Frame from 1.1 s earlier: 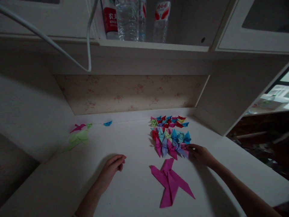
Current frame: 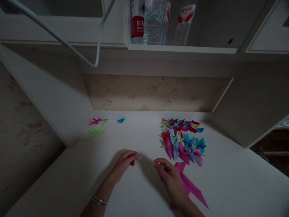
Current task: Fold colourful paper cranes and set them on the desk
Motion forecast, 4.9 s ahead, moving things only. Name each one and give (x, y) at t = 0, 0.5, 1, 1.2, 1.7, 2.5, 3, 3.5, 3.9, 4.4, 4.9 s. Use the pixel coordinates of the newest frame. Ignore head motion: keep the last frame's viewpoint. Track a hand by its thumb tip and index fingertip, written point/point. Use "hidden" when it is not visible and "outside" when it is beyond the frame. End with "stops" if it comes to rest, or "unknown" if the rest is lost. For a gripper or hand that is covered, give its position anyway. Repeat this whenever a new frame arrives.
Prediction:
left hand: (137, 154)/(139, 157) (133, 160)/(139, 155) (133, 160)/(139, 155) (134, 160)/(139, 156) (134, 160)/(139, 155) (134, 159)/(139, 155) (134, 160)/(139, 155) (134, 159)/(139, 155) (133, 148)/(134, 148) (118, 124)/(117, 119) (121, 122)/(122, 122)
right hand: (156, 162)/(154, 164) (132, 157)/(128, 159) (131, 157)/(129, 159) (132, 156)/(129, 159) (132, 156)/(128, 159) (132, 156)/(128, 159) (131, 156)/(128, 159) (132, 156)/(128, 159) (133, 157)/(129, 160) (131, 154)/(127, 157) (131, 155)/(127, 159)

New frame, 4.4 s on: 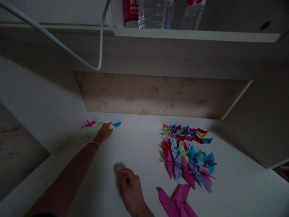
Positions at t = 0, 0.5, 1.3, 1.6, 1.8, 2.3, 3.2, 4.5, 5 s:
small blue paper crane: (117, 125) (119, 125) (128, 165) stops
left hand: (112, 129)/(113, 123) (116, 126)/(118, 127) (125, 167)/(125, 160) (120, 165)/(119, 161) (123, 165)/(123, 167) stops
right hand: (120, 173)/(116, 176) (120, 174)/(116, 178) (134, 163)/(131, 160) (133, 164)/(130, 165) (134, 164)/(131, 165) (133, 165)/(131, 166) stops

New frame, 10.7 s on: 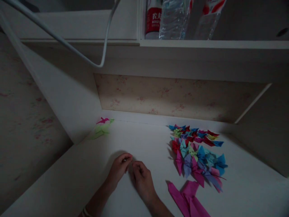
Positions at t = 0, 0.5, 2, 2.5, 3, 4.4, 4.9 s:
left hand: (132, 157)/(133, 157) (132, 159)/(134, 158) (131, 156)/(132, 156) (130, 156)/(132, 156) (129, 157)/(132, 156) (134, 160)/(138, 162) (132, 158)/(135, 165)
right hand: (134, 163)/(130, 168) (133, 164)/(129, 168) (132, 166)/(129, 170) (131, 167)/(128, 171) (130, 164)/(127, 168) (117, 125)/(115, 123) (110, 124)/(107, 122)

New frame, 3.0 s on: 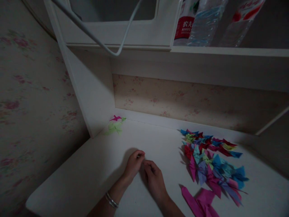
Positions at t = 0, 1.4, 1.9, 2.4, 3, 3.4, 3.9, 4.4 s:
small light green paper crane: (123, 119) (123, 119) (122, 119) (123, 119) (145, 134) (158, 169) (157, 169) (156, 162)
left hand: (144, 155)/(146, 154) (147, 159)/(151, 162) (146, 156)/(148, 163) (148, 158)/(150, 164) (145, 153)/(146, 152) (157, 163)/(157, 162) (158, 166)/(156, 167) (155, 161)/(154, 162)
right hand: (146, 161)/(142, 165) (129, 123)/(127, 122) (123, 122)/(120, 120) (123, 123)/(124, 120) (147, 134)/(145, 134) (163, 170)/(159, 173) (164, 169)/(160, 169) (164, 164)/(160, 165)

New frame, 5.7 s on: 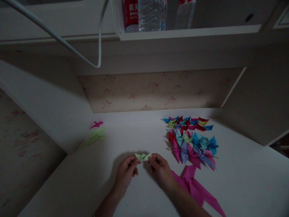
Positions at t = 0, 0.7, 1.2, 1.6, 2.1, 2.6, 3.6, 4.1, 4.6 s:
right hand: (150, 157)/(149, 162) (150, 156)/(150, 162) (150, 156)/(150, 162) (150, 156)/(150, 162) (150, 156)/(150, 162) (151, 156)/(150, 161) (150, 157)/(147, 159) (150, 156)/(147, 156) (150, 158)/(149, 162)

